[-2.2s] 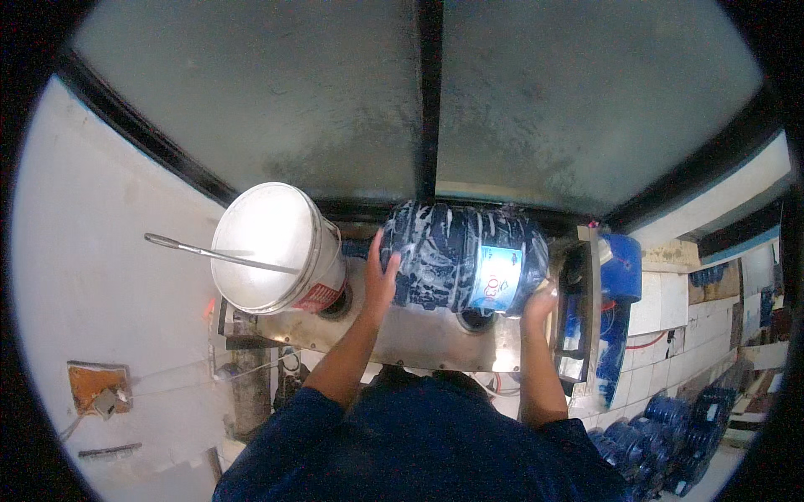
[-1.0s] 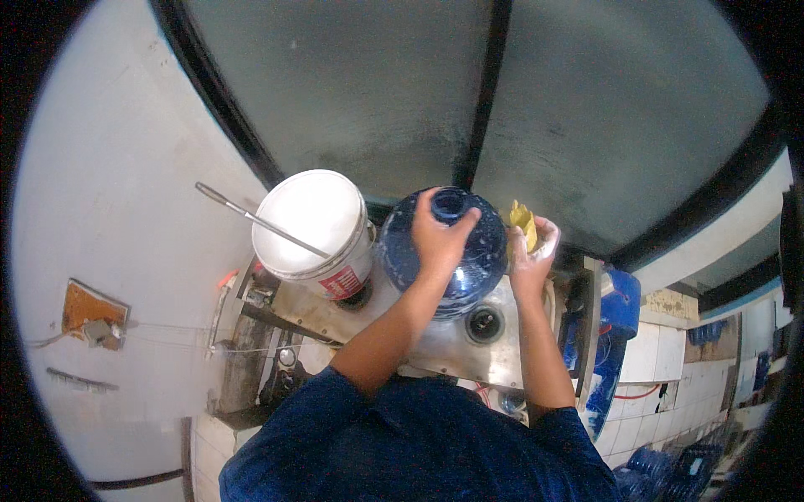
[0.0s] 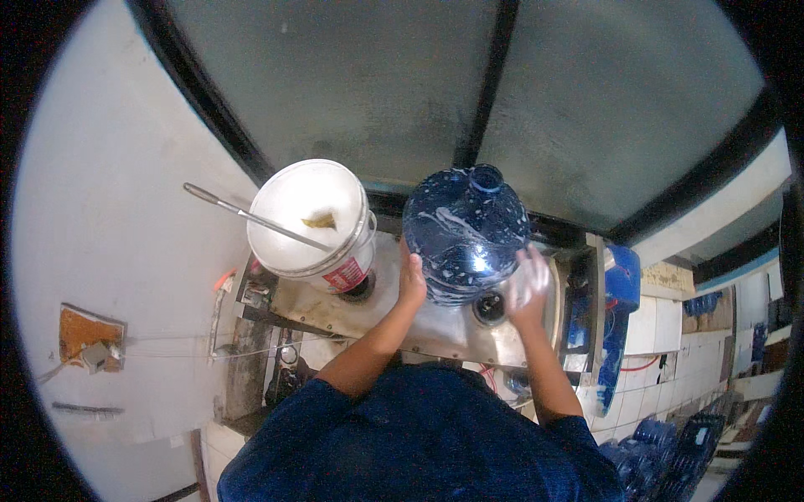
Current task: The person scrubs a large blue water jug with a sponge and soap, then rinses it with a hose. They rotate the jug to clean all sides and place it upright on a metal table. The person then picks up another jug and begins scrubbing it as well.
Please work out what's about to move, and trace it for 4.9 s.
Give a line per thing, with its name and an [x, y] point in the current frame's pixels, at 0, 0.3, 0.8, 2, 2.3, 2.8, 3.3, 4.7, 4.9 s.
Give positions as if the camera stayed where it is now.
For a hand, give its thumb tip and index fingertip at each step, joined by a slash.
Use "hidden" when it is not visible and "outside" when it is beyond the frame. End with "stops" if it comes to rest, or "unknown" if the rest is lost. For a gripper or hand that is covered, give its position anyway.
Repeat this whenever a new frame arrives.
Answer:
beige water hose: hidden [547, 338] [541, 321] [507, 396] [483, 397] [504, 387] [544, 397] [604, 428] [602, 431]
left hand: [402, 252]/[408, 244] [398, 257]/[405, 248] [402, 262]/[391, 253] [408, 267]/[427, 278] [421, 263]/[431, 281] [446, 307]/[439, 301] [554, 354]/[549, 364] [608, 445]/[601, 445] [606, 448]/[598, 447]
right hand: [509, 273]/[519, 252] [550, 269]/[560, 269] [544, 272]/[540, 271] [520, 440]/[513, 432] [487, 446]/[481, 442] [520, 435]/[512, 428] [558, 406]/[546, 404] [527, 299]/[526, 292] [529, 303]/[527, 296]

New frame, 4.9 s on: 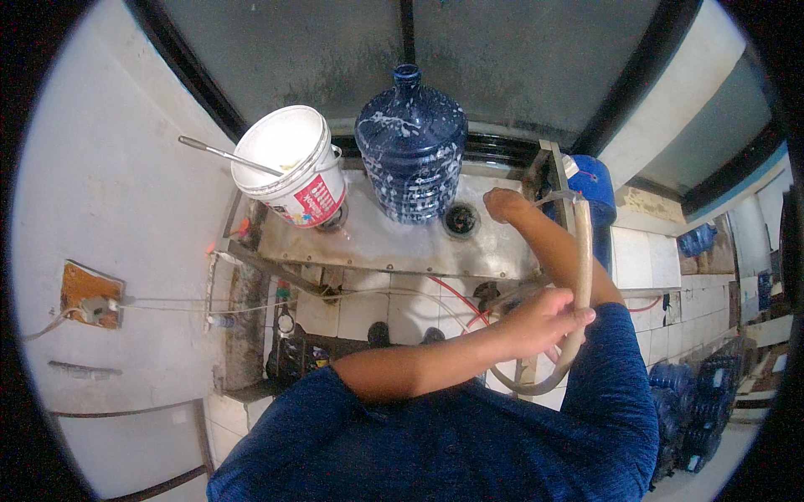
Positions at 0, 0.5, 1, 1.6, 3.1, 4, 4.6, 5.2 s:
beige water hose: [583, 295] [567, 290] [561, 282] [523, 237] [498, 204] [510, 173] [460, 162] [459, 136]
left hand: [592, 313]/[586, 322] [575, 304]/[572, 312] [572, 302]/[570, 309] [518, 208]/[522, 219] [446, 140]/[462, 139] [443, 147]/[441, 133] [432, 123]/[394, 90] [419, 114]/[410, 90]
right hand: [495, 209]/[493, 205] [481, 215]/[486, 207] [471, 197]/[463, 198] [545, 286]/[510, 290] [495, 342]/[508, 326] [526, 215]/[520, 205] [472, 184]/[471, 160] [467, 156]/[474, 139]

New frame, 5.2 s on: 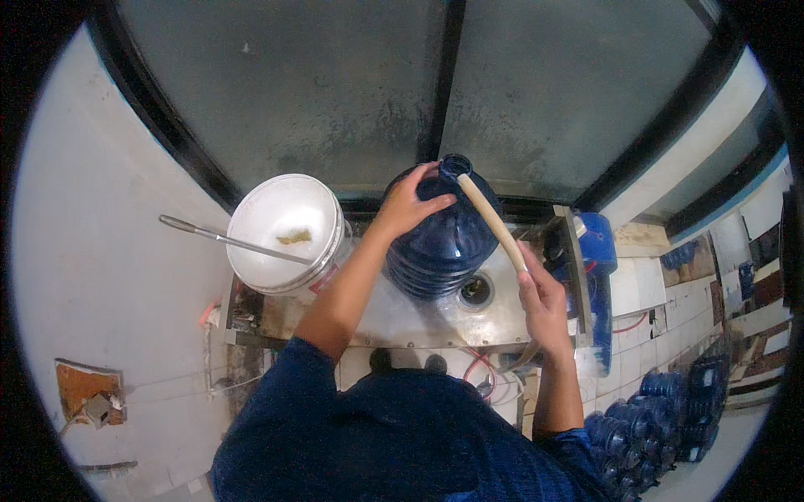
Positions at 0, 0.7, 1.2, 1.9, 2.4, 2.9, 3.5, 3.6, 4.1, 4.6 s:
beige water hose: [509, 245] [500, 235] [498, 218] [508, 222] [501, 222] [517, 285] [511, 275] [511, 263] [489, 291] [498, 293]
left hand: [450, 201]/[435, 167] [471, 178]/[462, 153] [462, 175]/[450, 137] [464, 192]/[465, 160] [466, 191]/[454, 153] [379, 233]/[365, 211] [468, 196]/[456, 158] [467, 186]/[458, 160] [427, 235]/[395, 188] [392, 241]/[375, 206]
right hand: [521, 273]/[521, 246] [513, 266]/[510, 241] [514, 248]/[510, 223] [523, 249]/[518, 224] [514, 250]/[512, 225] [525, 311]/[523, 291] [528, 308]/[527, 279] [526, 299]/[524, 269] [507, 312]/[504, 289] [514, 321]/[511, 298]

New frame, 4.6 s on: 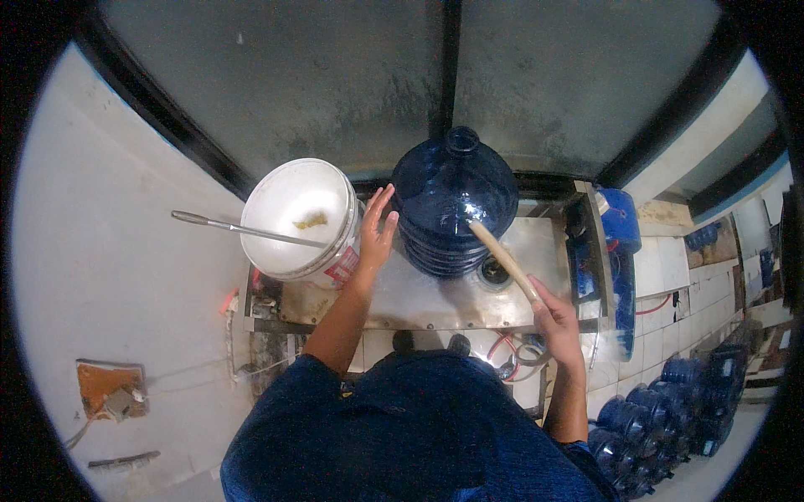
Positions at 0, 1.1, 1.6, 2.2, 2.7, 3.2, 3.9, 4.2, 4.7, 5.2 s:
large blue water jug: [454, 203] [452, 204] [452, 202] [453, 213] [454, 210] [455, 210] [443, 236] [438, 258] [454, 240] [471, 222]
beige water hose: [518, 275] [547, 252] [529, 234] [526, 214] [515, 256] [535, 284] [546, 279] [555, 273] [489, 284] [562, 269]
left hand: [408, 222]/[390, 187] [490, 239]/[506, 215] [463, 185]/[455, 145] [486, 157]/[479, 135] [418, 193]/[401, 167] [480, 183]/[452, 140] [345, 232]/[348, 215] [337, 283]/[339, 263] [374, 299]/[369, 271] [405, 241]/[395, 213]
right hand: [533, 305]/[531, 280] [558, 283]/[558, 260] [547, 262]/[544, 236] [543, 244]/[538, 215] [533, 280]/[529, 257] [550, 308]/[547, 287] [554, 296]/[551, 280] [559, 289]/[557, 277] [507, 305]/[501, 284] [565, 285]/[564, 270]

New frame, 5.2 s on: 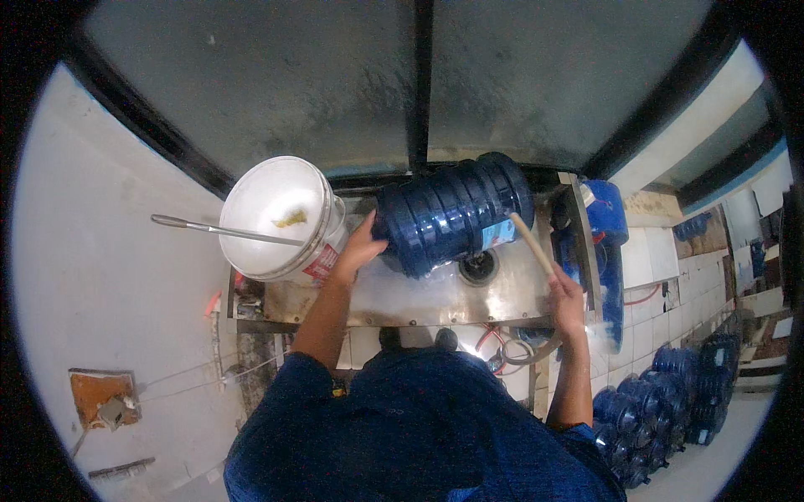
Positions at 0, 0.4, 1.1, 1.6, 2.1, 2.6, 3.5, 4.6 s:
large blue water jug: [450, 215] [452, 214] [454, 224] [455, 221] [463, 228] [456, 219] [462, 227] [459, 227]
beige water hose: [544, 261] [541, 226] [489, 241] [557, 238] [467, 249] [564, 238] [479, 243] [552, 214]
left hand: [382, 238]/[372, 209] [410, 203]/[386, 186] [387, 273]/[372, 232] [384, 249]/[376, 221] [412, 214]/[402, 192] [379, 273]/[370, 249] [400, 235]/[387, 206] [423, 200]/[405, 184]
right hand: [548, 277]/[547, 262] [543, 244]/[541, 230] [501, 257]/[496, 240] [563, 254]/[560, 242] [486, 267]/[480, 251] [570, 252]/[568, 242] [496, 259]/[491, 244] [564, 229]/[560, 217]

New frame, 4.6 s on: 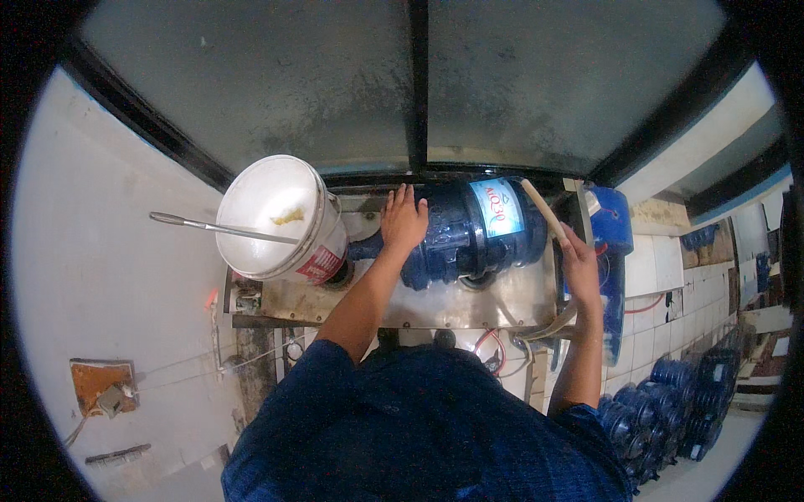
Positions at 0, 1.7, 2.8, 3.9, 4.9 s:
large blue water jug: [460, 231] [465, 228] [463, 228] [437, 229] [434, 210]
beige water hose: [555, 226] [559, 217] [568, 241] [521, 254] [536, 291]
left hand: [424, 202]/[407, 185] [393, 231]/[386, 206] [382, 281]/[380, 266] [412, 234]/[392, 202] [418, 271]/[384, 254]
right hand: [566, 242]/[564, 229] [566, 228]/[564, 217] [578, 257]/[575, 247] [547, 287]/[541, 257] [550, 314]/[542, 298]

